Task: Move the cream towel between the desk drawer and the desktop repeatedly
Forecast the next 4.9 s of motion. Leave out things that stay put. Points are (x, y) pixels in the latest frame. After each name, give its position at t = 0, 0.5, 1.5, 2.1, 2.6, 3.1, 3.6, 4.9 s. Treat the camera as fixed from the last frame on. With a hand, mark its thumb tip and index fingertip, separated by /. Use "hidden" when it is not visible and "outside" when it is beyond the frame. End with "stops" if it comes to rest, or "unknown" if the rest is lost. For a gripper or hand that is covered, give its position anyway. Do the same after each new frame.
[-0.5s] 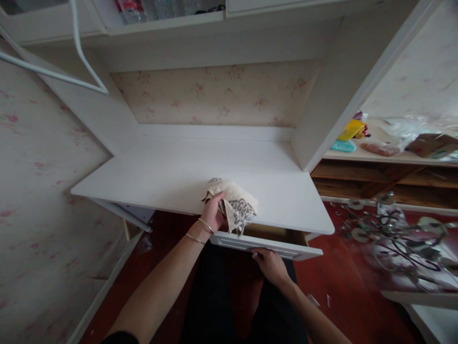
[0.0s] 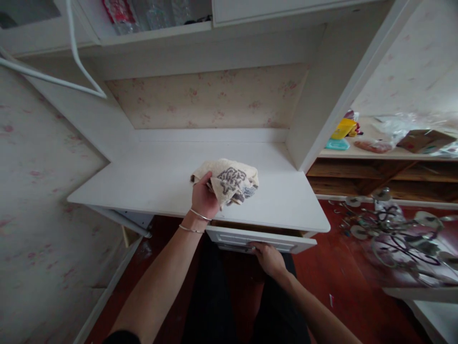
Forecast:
cream patterned towel: (229, 182) (226, 193) (226, 193) (226, 182) (227, 188) (233, 184) stops
wooden desk drawer with white front: (260, 238) (256, 232) (248, 227) stops
left hand: (213, 172)/(224, 168) (218, 192)/(222, 190) (195, 195)/(194, 192) (196, 147)/(194, 147) (209, 189)/(211, 184) (212, 200)/(216, 194) (247, 220)/(249, 204) (197, 168)/(198, 166)
right hand: (255, 249)/(249, 245) (258, 245)/(252, 231) (248, 175)/(243, 175) (245, 169)/(252, 159) (244, 179)/(253, 177) (270, 148)/(274, 145) (265, 187)/(270, 187) (262, 148)/(267, 151)

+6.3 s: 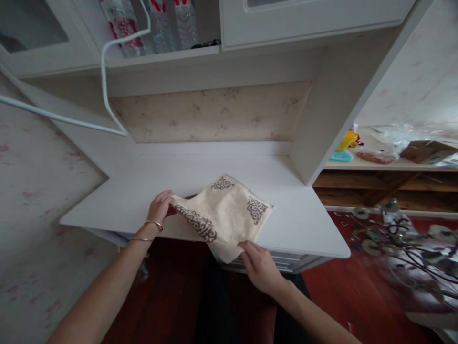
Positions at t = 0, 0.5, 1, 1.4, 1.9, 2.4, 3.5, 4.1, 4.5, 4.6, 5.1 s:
cream patterned towel: (225, 215) (246, 207) (241, 205) (240, 208) (238, 209) (238, 213) (230, 227) stops
wooden desk drawer with white front: (276, 258) (276, 258) (276, 258) (276, 258) (276, 258) (276, 258) (276, 258) (261, 256) (264, 257) (265, 257) (274, 289)
left hand: (175, 200)/(173, 192) (211, 173)/(212, 170) (210, 190)/(209, 191) (207, 194)/(208, 196) (204, 200)/(203, 205) (202, 212)/(201, 208) (249, 231)/(247, 210) (232, 224)/(232, 209) (236, 224)/(233, 212) (235, 234)/(233, 216) (223, 232)/(225, 212)
right hand: (241, 251)/(234, 250) (281, 204)/(280, 206) unknown

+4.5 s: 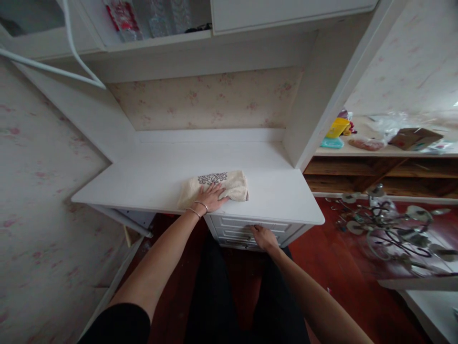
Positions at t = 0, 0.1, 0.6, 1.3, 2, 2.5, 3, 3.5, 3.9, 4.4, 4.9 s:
cream patterned towel: (215, 188) (215, 188) (215, 188) (219, 198) (227, 200) (221, 210) (241, 235) (231, 236) (230, 256) (230, 231) (266, 232)
wooden desk drawer with white front: (252, 226) (253, 226) (259, 248) (258, 269) (258, 278) stops
left hand: (228, 198)/(226, 189) (228, 206)/(226, 192) (217, 205)/(219, 189) (202, 195)/(202, 182) (210, 189)/(206, 182) (200, 201)/(206, 200) (247, 254)/(254, 234) (215, 282)/(223, 277) (215, 300)/(223, 295) (213, 299)/(220, 291) (215, 298)/(221, 291)

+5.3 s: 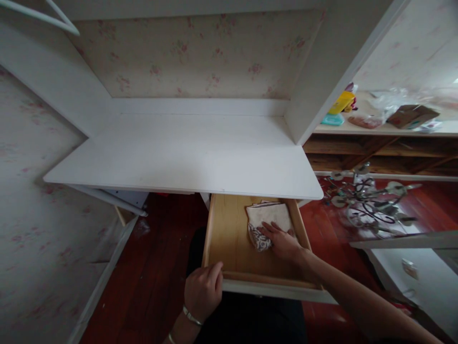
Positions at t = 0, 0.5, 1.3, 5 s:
cream patterned towel: (268, 224) (268, 244) (233, 230) hidden
right hand: (279, 247)/(259, 228) (269, 268)/(258, 253) (220, 244)/(216, 238) unknown

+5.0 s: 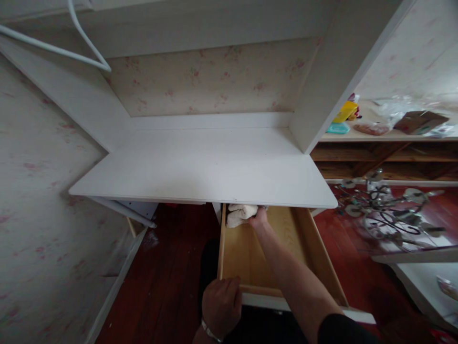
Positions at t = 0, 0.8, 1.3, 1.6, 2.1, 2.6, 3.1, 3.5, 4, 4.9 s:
cream patterned towel: hidden (243, 229) (262, 232) (261, 233) (262, 236) (266, 241) (266, 245) (268, 243) (265, 246) (258, 246)
left hand: (234, 287)/(240, 281) (236, 288)/(241, 282) (236, 288)/(241, 282) (236, 287)/(242, 283) (248, 237)/(244, 232) unknown

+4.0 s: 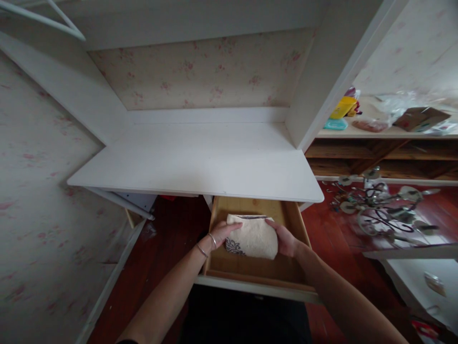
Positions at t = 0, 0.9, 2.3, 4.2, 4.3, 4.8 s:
cream patterned towel: (251, 236) (246, 237) (247, 240) (283, 231) (289, 255) (273, 271)
left hand: (242, 226)/(243, 227) (239, 218)/(237, 211) (248, 231)/(249, 218) (227, 276)/(233, 269) (223, 278)/(229, 273) (222, 286)/(230, 280)
right hand: (267, 222)/(261, 230) (261, 223)/(260, 222) (248, 237)/(248, 221) (284, 236)/(281, 240) (294, 264)/(291, 268) (276, 280)/(266, 278)

